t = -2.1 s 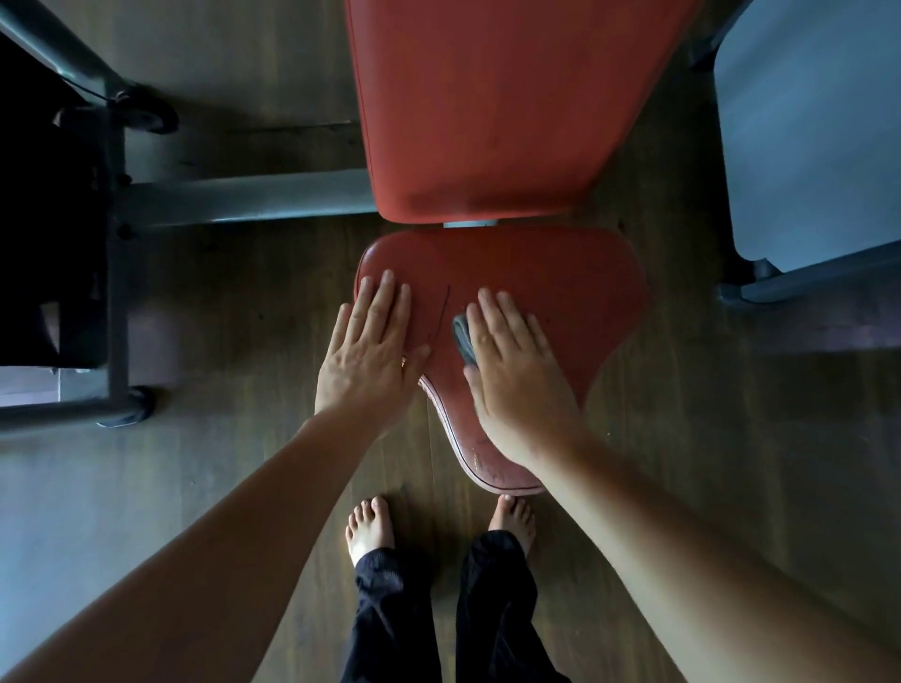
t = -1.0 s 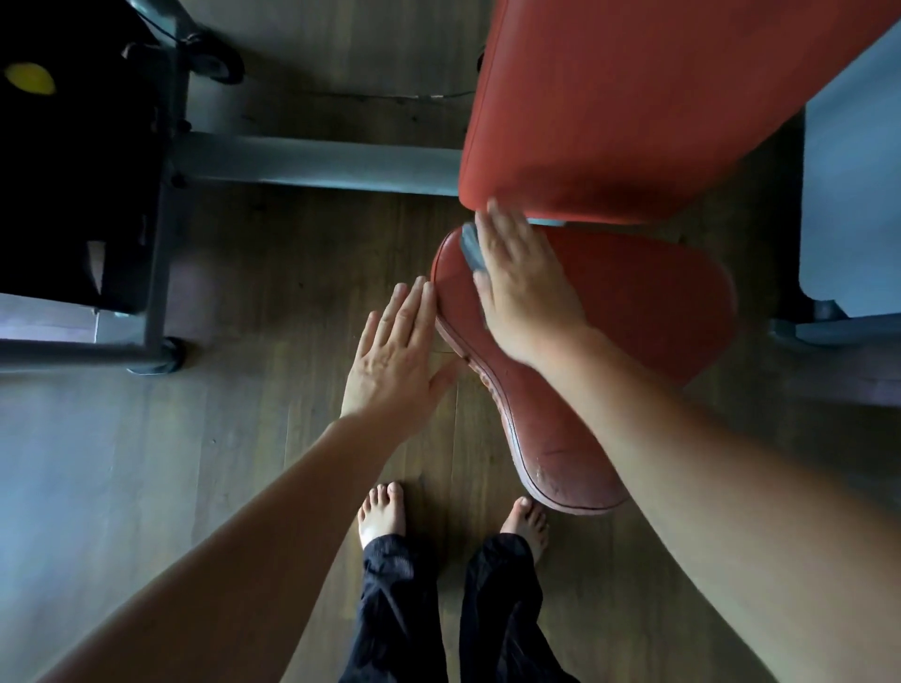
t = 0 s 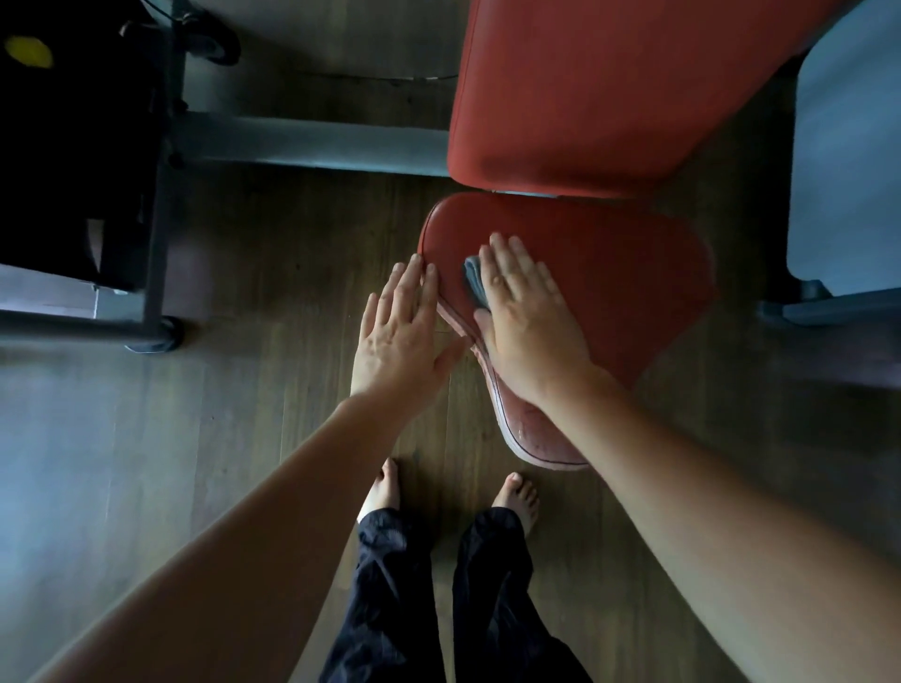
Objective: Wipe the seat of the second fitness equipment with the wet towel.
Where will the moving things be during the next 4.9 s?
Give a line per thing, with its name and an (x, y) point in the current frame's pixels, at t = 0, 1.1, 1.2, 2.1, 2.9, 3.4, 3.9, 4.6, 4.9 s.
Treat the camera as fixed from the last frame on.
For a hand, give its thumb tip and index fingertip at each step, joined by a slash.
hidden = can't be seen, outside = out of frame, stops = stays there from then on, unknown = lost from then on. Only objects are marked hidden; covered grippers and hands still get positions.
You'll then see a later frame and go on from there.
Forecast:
folded gray towel: (476, 283) (557, 335) (564, 330) (575, 354) (633, 415) (653, 406) (616, 435) (610, 431) (676, 359)
left hand: (468, 333)/(424, 264) (505, 362)/(509, 307) (507, 364)/(514, 311) (537, 369)/(537, 310) (562, 442)/(578, 374) (610, 399)/(621, 348) (617, 412)/(626, 348) (617, 416)/(629, 350) (616, 409)/(629, 347)
right hand: (482, 311)/(493, 250) (560, 349)/(583, 299) (564, 344)/(600, 296) (564, 366)/(603, 315) (642, 417)/(647, 371) (653, 413)/(683, 378) (638, 447)/(658, 394) (631, 441)/(648, 394) (665, 376)/(692, 349)

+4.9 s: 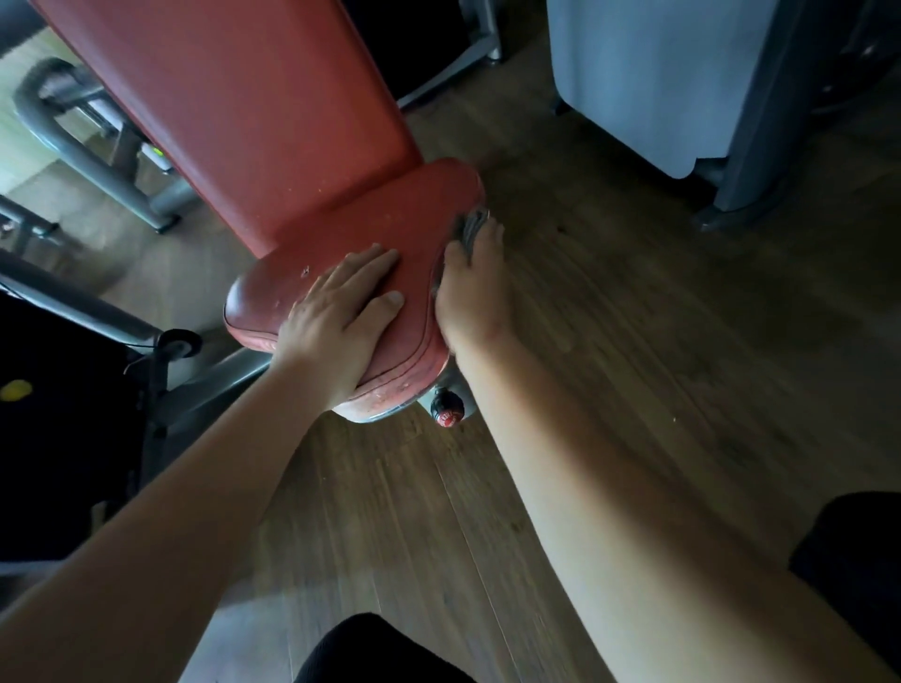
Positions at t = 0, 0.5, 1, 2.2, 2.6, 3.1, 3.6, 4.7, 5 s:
folded gray towel: (467, 232) (439, 313) (452, 277) (342, 254) (278, 310) (266, 432) (288, 389) (277, 365) (267, 355)
left hand: (392, 288)/(395, 245) (395, 290)/(396, 247) (394, 289)/(395, 245) (289, 221)/(327, 193) (240, 261)/(264, 245) (234, 416)/(252, 402) (293, 401)/(269, 374) (273, 385)/(251, 359) (256, 364)/(239, 344)
right hand: (458, 247)/(488, 221) (437, 316)/(458, 272) (458, 289)/(464, 256) (322, 227)/(306, 171) (226, 274)/(214, 227) (325, 354)/(302, 334) (329, 350)/(309, 329) stops

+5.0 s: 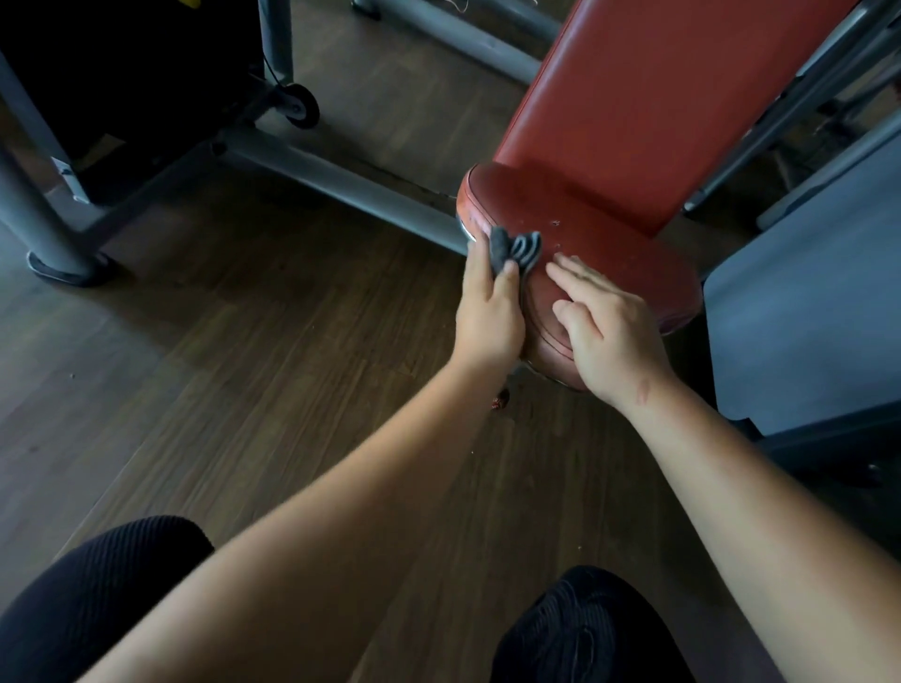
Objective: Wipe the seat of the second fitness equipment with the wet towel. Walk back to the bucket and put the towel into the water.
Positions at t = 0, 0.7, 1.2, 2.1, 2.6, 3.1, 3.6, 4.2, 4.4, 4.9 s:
folded gray towel: (512, 252) (516, 273) (514, 281) hidden hidden hidden hidden hidden hidden hidden
left hand: (514, 254)/(492, 219) (518, 278)/(507, 243) (527, 284)/(536, 264) unknown

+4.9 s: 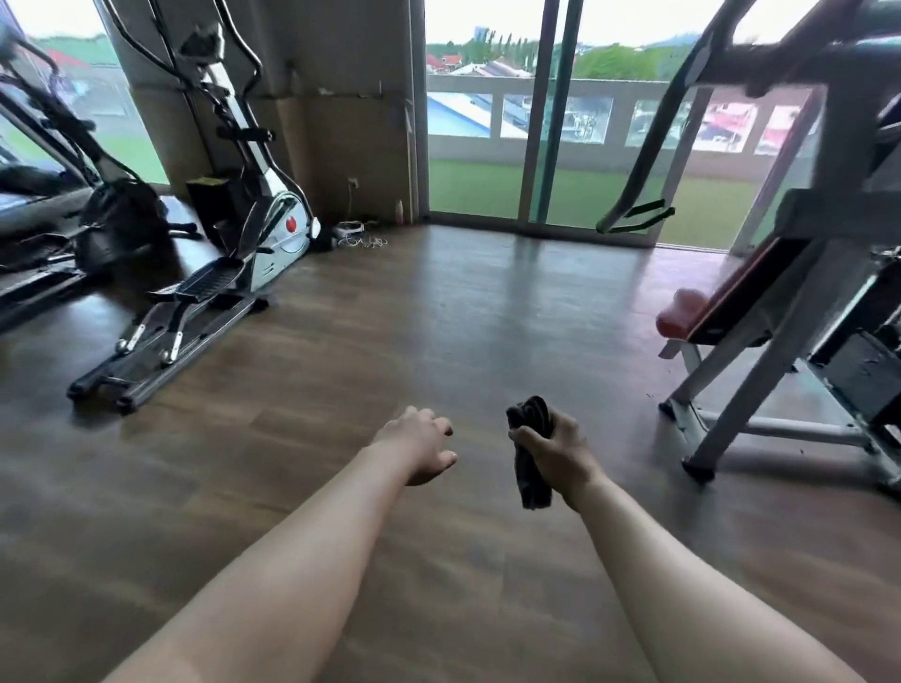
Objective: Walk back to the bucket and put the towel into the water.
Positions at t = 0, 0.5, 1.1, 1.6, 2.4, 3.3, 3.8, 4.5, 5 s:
folded gray towel: (531, 453) (492, 276) (515, 200) (552, 169) (679, 152) (848, 160) outside outside outside
left hand: (456, 451)/(447, 426) (449, 285)/(446, 277) (491, 207)/(491, 204) (531, 176)/(533, 174) (660, 159)/(665, 159) (838, 164)/(849, 164) outside outside outside
right hand: (514, 433)/(526, 435) (484, 263)/(491, 268) (510, 193)/(515, 196) (549, 160)/(554, 167) (679, 145)/(682, 151) (852, 152)/(856, 160) outside outside outside

